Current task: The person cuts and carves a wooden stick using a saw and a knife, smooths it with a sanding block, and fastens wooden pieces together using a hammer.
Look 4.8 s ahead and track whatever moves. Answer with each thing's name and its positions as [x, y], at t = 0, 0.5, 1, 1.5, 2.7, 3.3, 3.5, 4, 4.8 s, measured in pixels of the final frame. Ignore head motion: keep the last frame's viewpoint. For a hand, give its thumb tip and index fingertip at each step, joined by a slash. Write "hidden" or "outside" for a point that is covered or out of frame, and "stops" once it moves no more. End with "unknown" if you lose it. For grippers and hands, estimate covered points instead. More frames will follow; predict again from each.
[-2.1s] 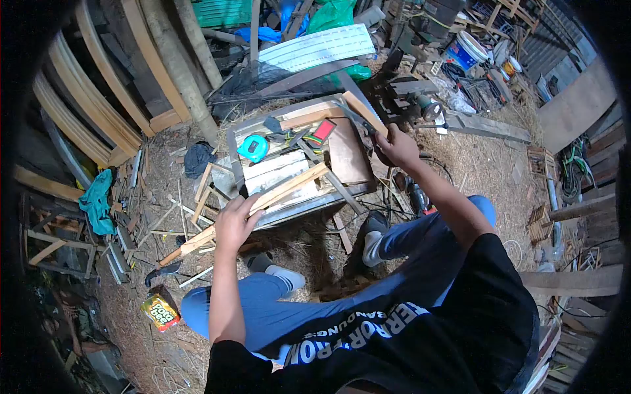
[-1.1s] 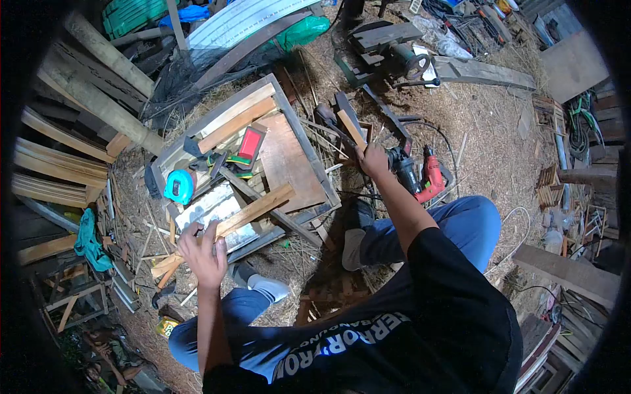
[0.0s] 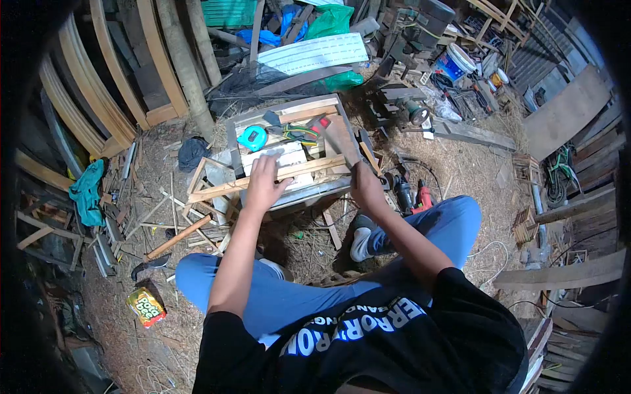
wooden-handled hammer: [342, 150] [372, 175] [359, 180] [361, 185] [341, 191] [340, 185] [342, 184] [345, 180] [353, 174]
left hand: [289, 179]/[279, 156] [308, 173]/[304, 158] [314, 168]/[308, 158] stops
right hand: [353, 175]/[356, 169] [375, 194]/[367, 198] [362, 206]/[359, 215] [356, 209]/[358, 211] [335, 208]/[328, 217] [336, 207]/[332, 211] [343, 209]/[345, 207] [347, 206]/[351, 207] [352, 204]/[354, 204]

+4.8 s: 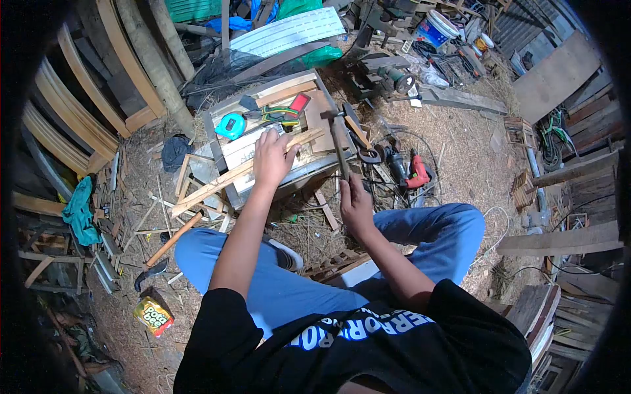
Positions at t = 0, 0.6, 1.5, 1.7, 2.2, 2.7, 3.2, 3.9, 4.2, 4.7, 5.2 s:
long pale wooden stick: [246, 167] [246, 168] [248, 166] [248, 167] [249, 166] [249, 166] [247, 166] [245, 166] [246, 166] [241, 160] [240, 144]
wooden-handled hammer: [339, 150] [338, 155] [334, 161] [330, 163] [341, 153] [339, 153] [337, 163] [328, 162] [336, 162] [349, 138] [332, 128]
left hand: [298, 146]/[289, 139] [298, 147]/[289, 140] [299, 146]/[290, 139] [299, 146]/[290, 139] [299, 147]/[290, 140] [299, 146]/[291, 139] [300, 146]/[290, 139] [300, 146]/[290, 140] [299, 145]/[289, 139] [288, 134]/[281, 134] [280, 124]/[274, 118]
right hand: [342, 182]/[344, 182] [337, 187]/[339, 184] [337, 188]/[336, 189] [338, 188]/[339, 187] [342, 184]/[343, 185] [345, 183]/[347, 183] [340, 185]/[334, 193] [334, 184]/[328, 194] [337, 183]/[330, 192] [356, 158]/[358, 161] [338, 154]/[346, 145]

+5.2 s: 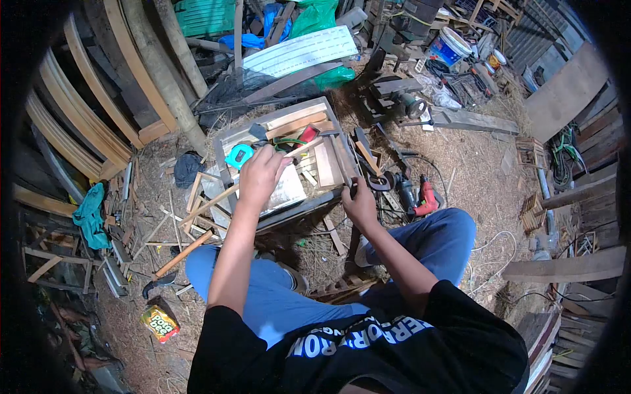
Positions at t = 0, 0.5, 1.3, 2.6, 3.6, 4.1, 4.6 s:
long pale wooden stick: [248, 181] [253, 183] [253, 192] [253, 192] [238, 200] [235, 200] [233, 200]
wooden-handled hammer: [340, 163] [361, 166] [346, 206] [345, 202] [342, 171] [327, 171] [332, 182]
left hand: [287, 162]/[281, 157] [300, 184]/[297, 176] [304, 190]/[297, 179] [304, 189]/[298, 178] [286, 198]/[281, 185] [282, 198]/[278, 186] [279, 200]/[277, 185]
right hand: [345, 189]/[354, 179] [364, 192]/[362, 192] [360, 230]/[362, 223] [358, 230]/[359, 227] [358, 196]/[363, 189] [335, 178]/[332, 168] [301, 157]/[289, 149]

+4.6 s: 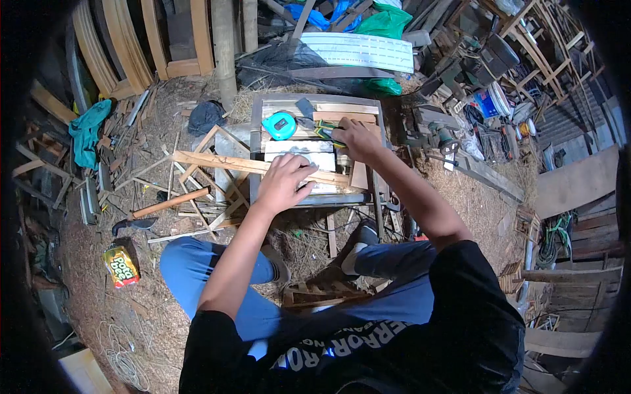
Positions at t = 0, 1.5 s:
long pale wooden stick: [261, 167] [278, 184]
small saw with green and yellow handle: [326, 132] [359, 215]
left hand: [312, 185]/[315, 169] [332, 188]/[329, 175]
right hand: [341, 150]/[333, 137] [364, 210]/[357, 221]

